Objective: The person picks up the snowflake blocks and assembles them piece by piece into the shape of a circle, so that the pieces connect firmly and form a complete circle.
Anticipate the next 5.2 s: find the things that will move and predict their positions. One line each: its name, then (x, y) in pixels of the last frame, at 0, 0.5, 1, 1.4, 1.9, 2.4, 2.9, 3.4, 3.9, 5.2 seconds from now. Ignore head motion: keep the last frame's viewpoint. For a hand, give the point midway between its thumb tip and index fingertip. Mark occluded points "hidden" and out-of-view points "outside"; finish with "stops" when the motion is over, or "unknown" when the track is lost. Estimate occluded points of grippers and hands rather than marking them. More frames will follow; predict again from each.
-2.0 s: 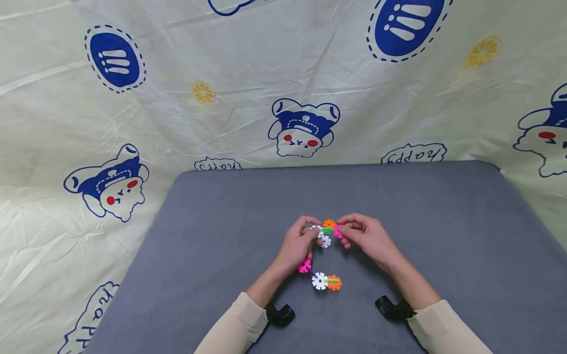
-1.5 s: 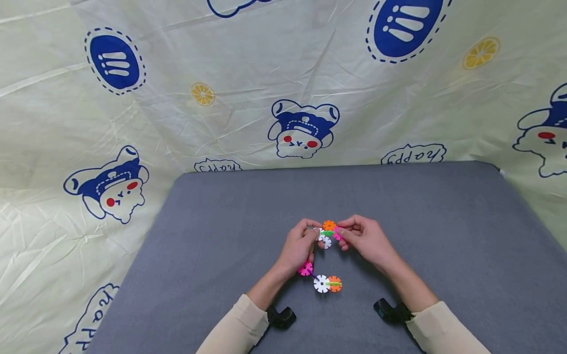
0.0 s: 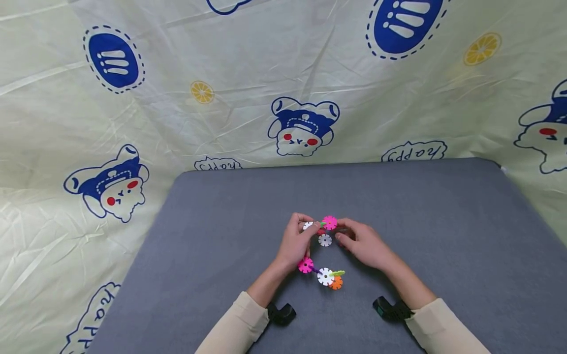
multicolored snowflake block chain: (306, 265) (308, 266) (312, 268) (313, 267) (315, 269) (315, 271) stops
light gray snowflake block: (325, 240) (336, 251) (336, 238) (339, 230) (337, 228) (337, 229) (335, 230) stops
orange snowflake block: (337, 282) (337, 282) (337, 282) (337, 282) (337, 282) (337, 282) (337, 282) (337, 282) (337, 282) (336, 268)
right hand: (342, 229) (338, 248) (346, 235) (349, 228) (347, 228) (345, 230) (343, 231) (343, 230) (345, 230) (343, 257)

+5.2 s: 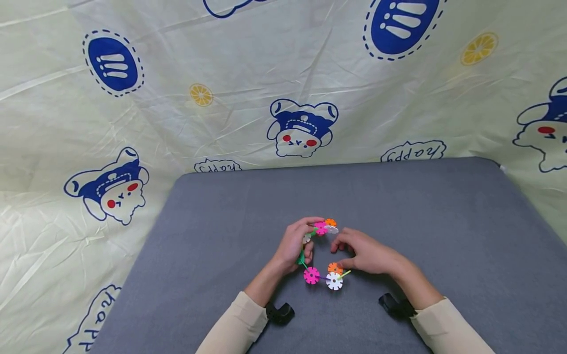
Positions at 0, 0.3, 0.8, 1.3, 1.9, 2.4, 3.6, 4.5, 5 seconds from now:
orange snowflake block: (335, 268) (336, 266) (340, 244) (343, 232) (343, 231) (342, 231) (340, 235) (338, 232) (331, 227)
right hand: (342, 258) (342, 267) (347, 240) (351, 226) (351, 225) (350, 226) (347, 230) (346, 224) (346, 216)

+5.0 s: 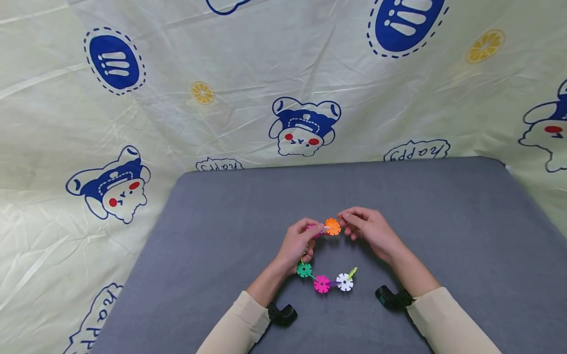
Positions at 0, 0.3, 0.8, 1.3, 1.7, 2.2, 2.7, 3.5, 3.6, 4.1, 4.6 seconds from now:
orange snowflake block: (333, 227) (329, 226) (327, 225) (324, 225) (325, 226) (326, 227) (325, 227) (319, 227) stops
orange snowflake block: (333, 223) (333, 223) (336, 228) (340, 233) (337, 228) (336, 228) stops
right hand: (348, 216) (346, 215) (343, 226) (349, 230) (350, 227) (348, 231) (345, 231) (341, 223) (337, 223) (332, 229) (341, 232)

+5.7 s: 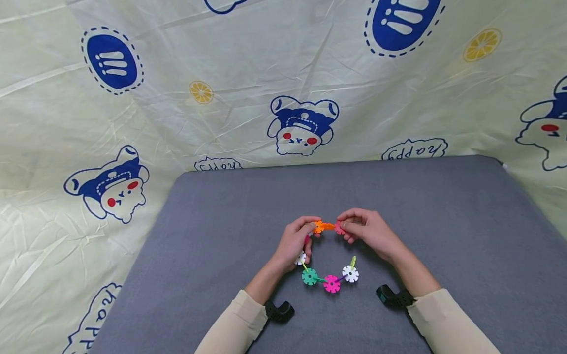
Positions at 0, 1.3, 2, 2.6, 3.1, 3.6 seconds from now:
red snowflake block: (339, 228) (331, 218) (338, 227) stops
right hand: (347, 222) (354, 239) (346, 230) stops

